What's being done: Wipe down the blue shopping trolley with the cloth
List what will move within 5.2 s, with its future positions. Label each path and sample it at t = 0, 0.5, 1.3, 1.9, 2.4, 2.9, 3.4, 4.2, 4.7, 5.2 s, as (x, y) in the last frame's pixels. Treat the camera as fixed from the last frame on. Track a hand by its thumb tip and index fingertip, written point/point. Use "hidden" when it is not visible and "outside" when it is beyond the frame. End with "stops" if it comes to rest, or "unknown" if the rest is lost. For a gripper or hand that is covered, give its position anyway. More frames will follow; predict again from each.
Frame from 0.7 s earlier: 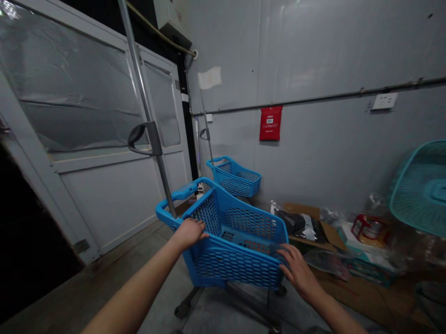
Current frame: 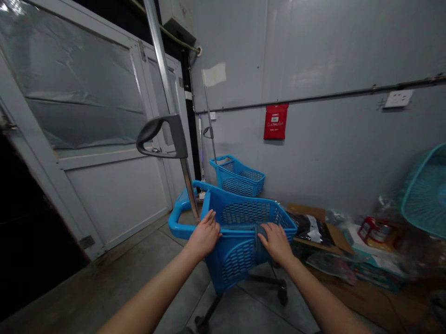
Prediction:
blue shopping trolley: (237, 234) (236, 233) (238, 239) (236, 244) (238, 240) (236, 245) (235, 245) (213, 245) (215, 240) (238, 246)
grey-blue cloth: (263, 239) (237, 250) (235, 250) (290, 255) (239, 253) (291, 251) (284, 268) (263, 283) (268, 253) (265, 297)
left hand: (223, 234)/(222, 229) (223, 236)/(220, 234) (218, 240)/(215, 237) (214, 242)/(210, 240) (219, 241)/(215, 238) (217, 241)/(214, 238) (205, 235)/(206, 230) (210, 245)/(210, 224) (207, 247)/(212, 223) (215, 239)/(218, 223)
right hand: (260, 234)/(260, 227) (234, 233)/(232, 229) (234, 242)/(234, 234) (290, 252)/(288, 244) (236, 247)/(235, 236) (292, 250)/(289, 242) (282, 266)/(283, 258) (259, 279)/(254, 269) (269, 251)/(266, 247) (270, 303)/(263, 288)

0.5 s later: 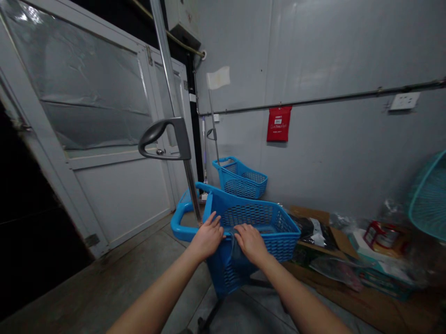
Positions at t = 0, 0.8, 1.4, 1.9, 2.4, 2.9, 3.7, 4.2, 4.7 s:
blue shopping trolley: (238, 234) (240, 240) (238, 244) (240, 241) (238, 245) (237, 246) (215, 245) (218, 241) (240, 247)
grey-blue cloth: (239, 250) (237, 251) (292, 256) (242, 254) (294, 253) (286, 269) (265, 284) (271, 254) (267, 298)
left hand: (225, 236)/(222, 235) (220, 240)/(218, 237) (217, 242)/(213, 240) (221, 241)/(218, 238) (220, 241)/(216, 238) (208, 235)/(209, 230) (212, 245)/(212, 225) (209, 247)/(214, 224) (217, 240)/(220, 223)
right hand: (236, 234)/(235, 230) (236, 242)/(237, 235) (293, 254)/(290, 245) (238, 248)/(238, 237) (294, 252)/(292, 244) (284, 267)/(285, 260) (261, 279)/(256, 270) (271, 252)/(268, 248) (272, 304)/(265, 289)

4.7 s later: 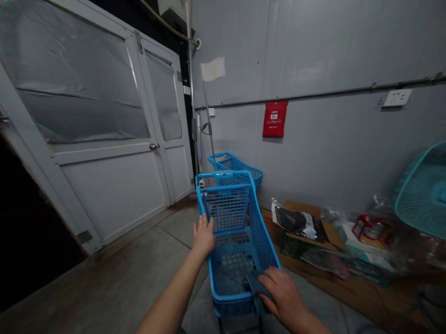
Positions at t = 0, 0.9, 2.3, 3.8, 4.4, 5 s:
blue shopping trolley: (233, 241) (240, 238) (236, 241) (222, 244) (212, 238) (215, 235)
grey-blue cloth: (259, 289) (261, 226) (282, 209) (263, 229) (269, 241) (260, 204)
left hand: (211, 235)/(214, 219) (207, 249)/(214, 227) (200, 249)/(198, 230) (220, 241)/(218, 231) (202, 227)/(197, 213) (226, 236)/(222, 213)
right hand: (263, 295)/(257, 281) (260, 225)/(259, 222) (284, 207)/(283, 203) (265, 234)/(265, 227) (276, 249)/(268, 239) (266, 202)/(259, 197)

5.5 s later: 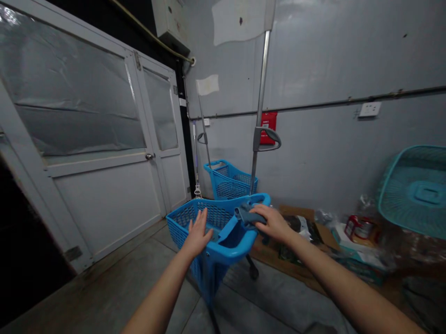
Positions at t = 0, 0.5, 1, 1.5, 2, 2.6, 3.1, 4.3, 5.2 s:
blue shopping trolley: (217, 234) (217, 225) (220, 226) (232, 231) (235, 232) (232, 231) (234, 230) (231, 229) (228, 239)
grey-blue cloth: (249, 216) (252, 200) (250, 209) (238, 216) (264, 217) (242, 217) (254, 214) (261, 215) (258, 257)
left hand: (211, 229)/(207, 209) (237, 237)/(227, 215) (209, 224)/(203, 213) (208, 222)/(210, 214) (209, 223)/(209, 215) (222, 221)/(220, 208) (223, 220)/(221, 208) (224, 223)/(222, 207) (192, 226)/(198, 213)
right hand: (257, 225)/(248, 217) (253, 201)/(249, 198) (248, 205)/(246, 203) (236, 216)/(240, 213) (262, 219)/(261, 215) (244, 222)/(242, 214) (254, 216)/(253, 212) (262, 220)/(258, 207) (274, 257)/(261, 251)

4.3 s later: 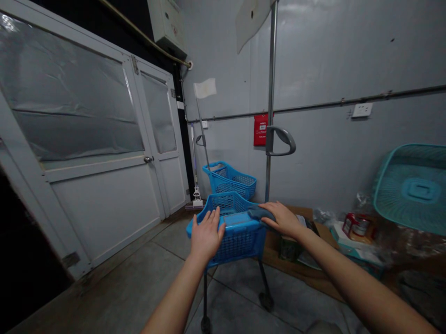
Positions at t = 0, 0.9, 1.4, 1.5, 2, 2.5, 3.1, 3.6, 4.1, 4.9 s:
blue shopping trolley: (231, 229) (228, 238) (218, 241) (219, 241) (217, 244) (216, 243) (216, 242) (217, 241) (214, 239) (215, 236)
grey-blue cloth: (260, 214) (258, 255) (240, 213) (244, 226) (234, 197) (233, 202) (232, 191) (231, 194) (238, 221) (236, 233)
left hand: (224, 223)/(221, 208) (192, 227)/(198, 214) (218, 236)/(214, 209) (216, 238)/(214, 209) (212, 239)/(214, 209) (210, 239)/(213, 209) (210, 239)/(213, 210) (210, 240)/(214, 210) (211, 239)/(214, 209) (201, 237)/(208, 208)
right hand: (261, 219)/(257, 207) (273, 254)/(260, 249) (251, 226)/(237, 216) (253, 237)/(239, 228) (240, 218)/(229, 203) (238, 214)/(229, 205) (239, 202)/(225, 197) (240, 204)/(225, 187) (245, 228)/(235, 225) (251, 240)/(238, 238)

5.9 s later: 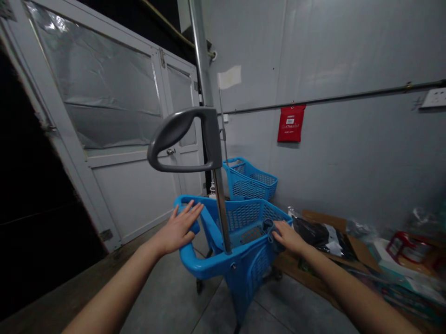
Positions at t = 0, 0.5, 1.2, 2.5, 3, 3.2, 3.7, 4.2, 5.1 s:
blue shopping trolley: (238, 241) (239, 243) (241, 245) (234, 247) (238, 249) (233, 248) (227, 245) (231, 246) (240, 256)
grey-blue cloth: (272, 233) (285, 239) (235, 255) (265, 256) (277, 273) (268, 280) (281, 291) (287, 253) (250, 318)
left hand: (190, 230)/(203, 206) (223, 266)/(231, 234) (223, 266)/(226, 228) (219, 261)/(222, 229) (217, 243)/(213, 225) (229, 248)/(227, 234) (218, 244)/(220, 228) (217, 244)/(220, 229) (223, 264)/(214, 236)
right hand: (273, 232)/(269, 226) (286, 238)/(284, 233) (237, 253)/(235, 237) (265, 256)/(262, 243) (279, 275)/(274, 260) (269, 282)/(264, 266) (293, 289)/(277, 277) (288, 250)/(281, 245) outside/(248, 310)

